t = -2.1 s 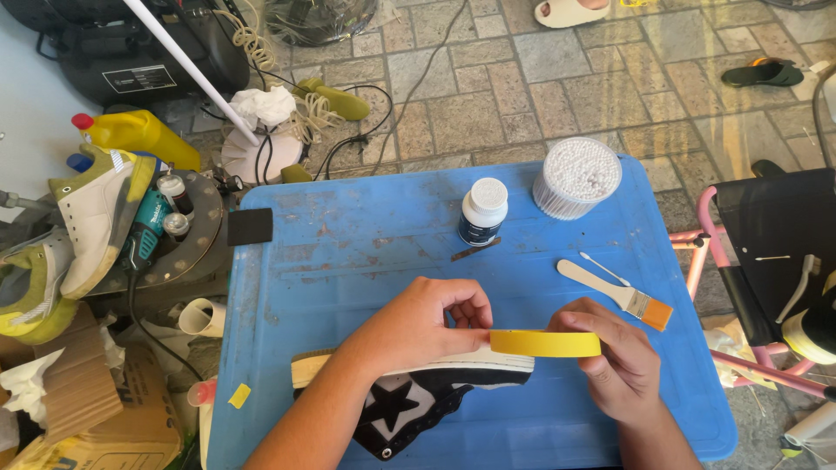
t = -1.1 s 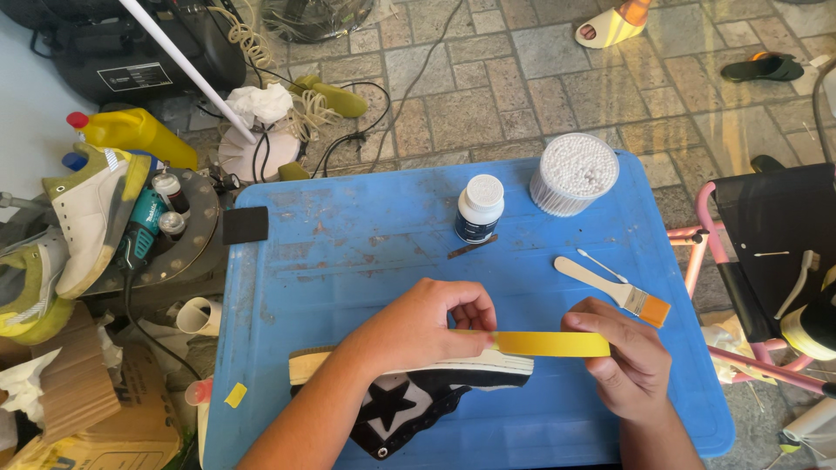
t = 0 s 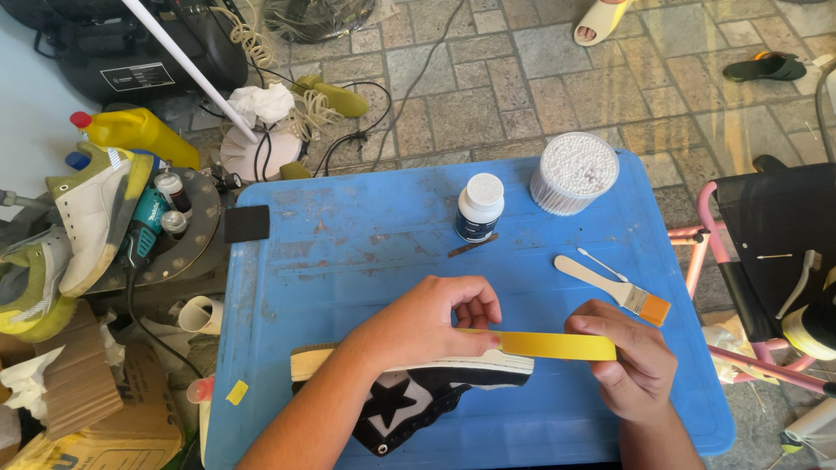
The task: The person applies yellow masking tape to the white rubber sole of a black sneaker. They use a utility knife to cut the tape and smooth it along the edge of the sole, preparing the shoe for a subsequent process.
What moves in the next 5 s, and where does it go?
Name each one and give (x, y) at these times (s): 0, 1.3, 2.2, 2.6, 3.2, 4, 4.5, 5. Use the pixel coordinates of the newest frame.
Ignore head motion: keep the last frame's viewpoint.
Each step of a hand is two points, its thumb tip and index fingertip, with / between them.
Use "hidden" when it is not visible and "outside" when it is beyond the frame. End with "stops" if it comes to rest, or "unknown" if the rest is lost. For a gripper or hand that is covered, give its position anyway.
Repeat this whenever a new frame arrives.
yellow masking tape roll: (558, 346) (565, 336) (566, 334) (565, 336) (564, 338) (568, 338) (569, 337) (563, 327)
right hand: (598, 367)/(575, 320) (610, 353)/(590, 311) (617, 350)/(590, 314) (613, 354)/(589, 313) (613, 358)/(588, 317) (620, 362)/(594, 318) (621, 361)/(593, 316) (604, 347)/(586, 312)

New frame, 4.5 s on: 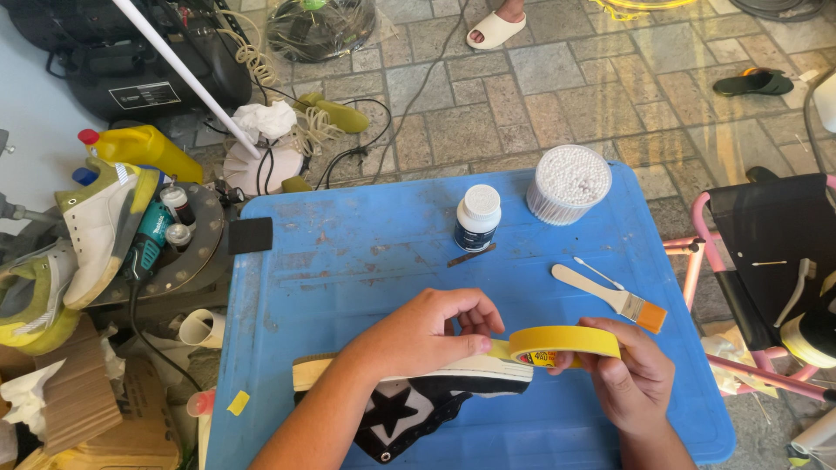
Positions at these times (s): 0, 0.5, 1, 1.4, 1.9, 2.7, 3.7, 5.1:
right hand: (615, 367)/(587, 324) (598, 353)/(581, 319) (622, 359)/(588, 321) (621, 361)/(589, 324) (620, 366)/(590, 327) (619, 370)/(586, 331) stops

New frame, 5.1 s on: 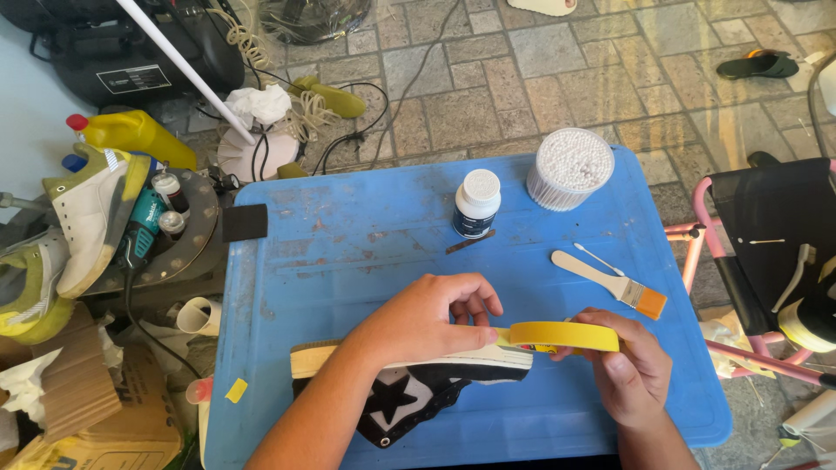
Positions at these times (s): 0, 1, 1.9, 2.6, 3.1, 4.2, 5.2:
left hand: (494, 339)/(493, 318) (458, 348)/(455, 334) (476, 343)/(470, 341) (493, 336)/(485, 323) (504, 344)/(499, 327) (503, 337)/(500, 327) (502, 356)/(512, 348)
right hand: (615, 357)/(586, 319) (608, 353)/(577, 317) (608, 355)/(576, 319) (606, 356)/(577, 320) (606, 357)/(578, 323) (619, 359)/(592, 322) (643, 347)/(588, 319)

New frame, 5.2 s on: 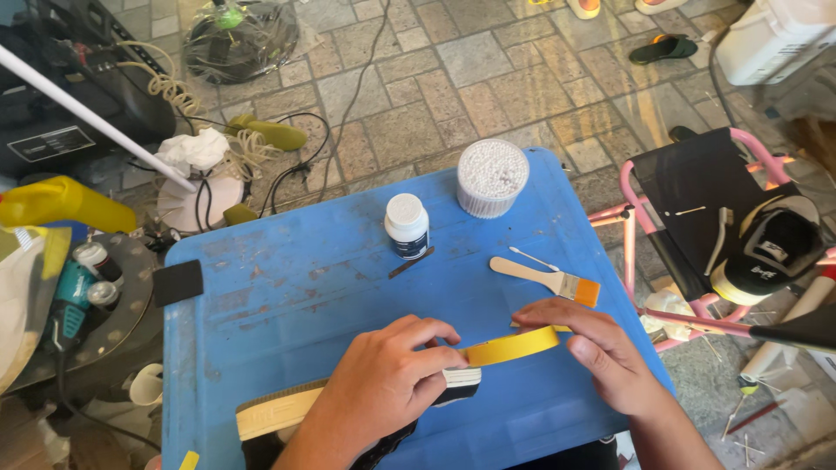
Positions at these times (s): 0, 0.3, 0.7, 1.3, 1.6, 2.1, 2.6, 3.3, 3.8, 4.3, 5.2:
yellow masking tape roll: (515, 347) (510, 332) (510, 332) (509, 336) (511, 335) (512, 334) (512, 335) (514, 336) (516, 334) (516, 327) (454, 284)
yellow utility knife: hidden hidden hidden (509, 399) (486, 383) (490, 396) (481, 379) (482, 379) (482, 375) (483, 373) (519, 349)
left hand: (446, 376)/(454, 367) (449, 363)/(453, 357) (467, 349)/(478, 335) (469, 352)/(485, 333) (472, 351)/(486, 333) (471, 351)/(486, 334) (469, 353)/(486, 335) (473, 355)/(486, 339) (475, 353)/(487, 339) (477, 351)/(488, 337) (437, 312)/(444, 292)
right hand: (578, 345)/(529, 323) (566, 324)/(530, 312) (556, 317)/(547, 304) (515, 408)/(522, 400) (493, 399)/(498, 393) (487, 403)/(494, 388) (480, 392)/(489, 393) (481, 392)/(490, 389) (483, 387)/(492, 390) (483, 382)/(490, 379) (517, 363)/(510, 337)

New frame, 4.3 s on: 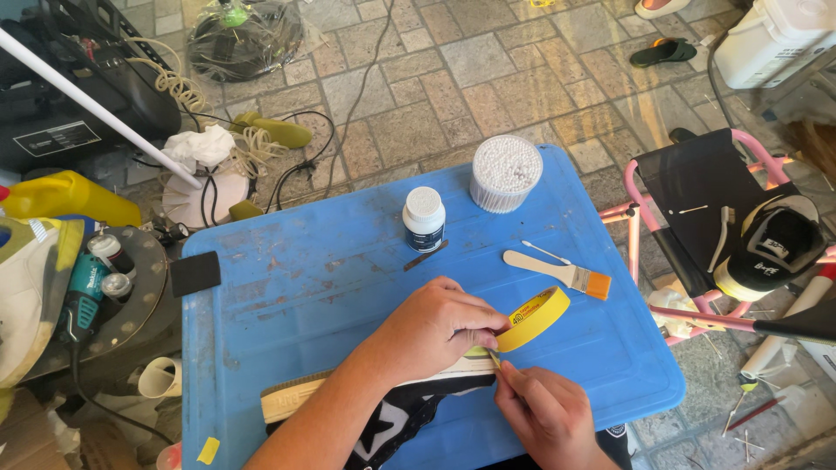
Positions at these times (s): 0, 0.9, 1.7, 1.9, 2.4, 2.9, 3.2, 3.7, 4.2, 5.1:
yellow masking tape roll: (533, 319) (470, 277) (434, 295) stops
yellow utility knife: (499, 364) (534, 341) hidden hidden hidden hidden hidden hidden hidden hidden
left hand: (494, 342)/(505, 328) (453, 305)/(459, 285) (447, 326)/(443, 308) (456, 348)/(451, 318) (437, 344)/(437, 334) (445, 354)/(445, 345) (444, 353)/(439, 348) (405, 343)/(419, 333) (414, 351)/(414, 345) (403, 332)/(403, 332)
right hand: (498, 373)/(506, 370) (532, 355)/(525, 328) (479, 342)/(481, 350) (480, 345)/(479, 351) (477, 353)/(476, 333) (465, 353)/(462, 346) (470, 355)/(466, 346) (478, 352)/(467, 341) (459, 352)/(458, 346) (467, 352)/(461, 347)

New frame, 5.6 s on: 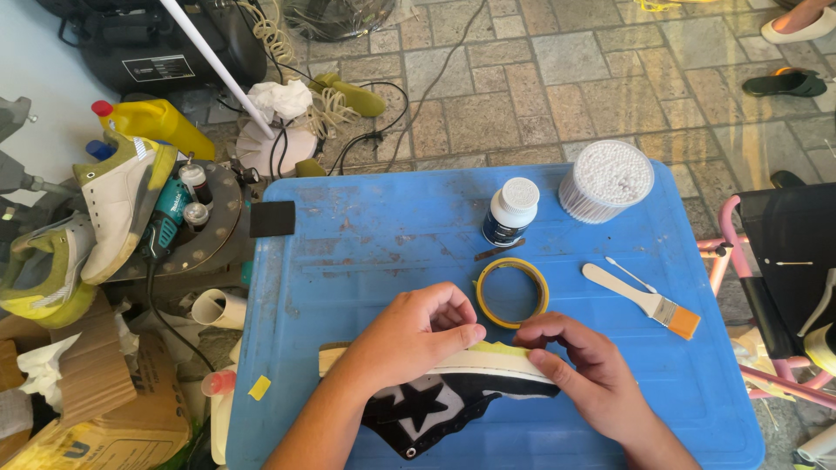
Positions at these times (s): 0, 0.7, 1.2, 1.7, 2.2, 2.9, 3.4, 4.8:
black sneaker with white sole: (439, 390) (439, 390) (439, 390) (451, 400) (447, 370) (444, 361) (444, 345) (450, 343)
left hand: (484, 332)/(472, 325) (478, 340)/(469, 322) (468, 347)/(469, 315) (428, 448)/(418, 333) (416, 376)/(425, 321) (475, 398)/(437, 328) (478, 394)/(437, 324) (484, 394)/(445, 324)
right hand: (536, 357)/(523, 341) (501, 346)/(489, 333) (485, 342)/(485, 347) (498, 366)/(498, 368) (511, 375)/(507, 376) (517, 396)/(513, 391) (518, 393)/(516, 388) (518, 394)/(525, 386)

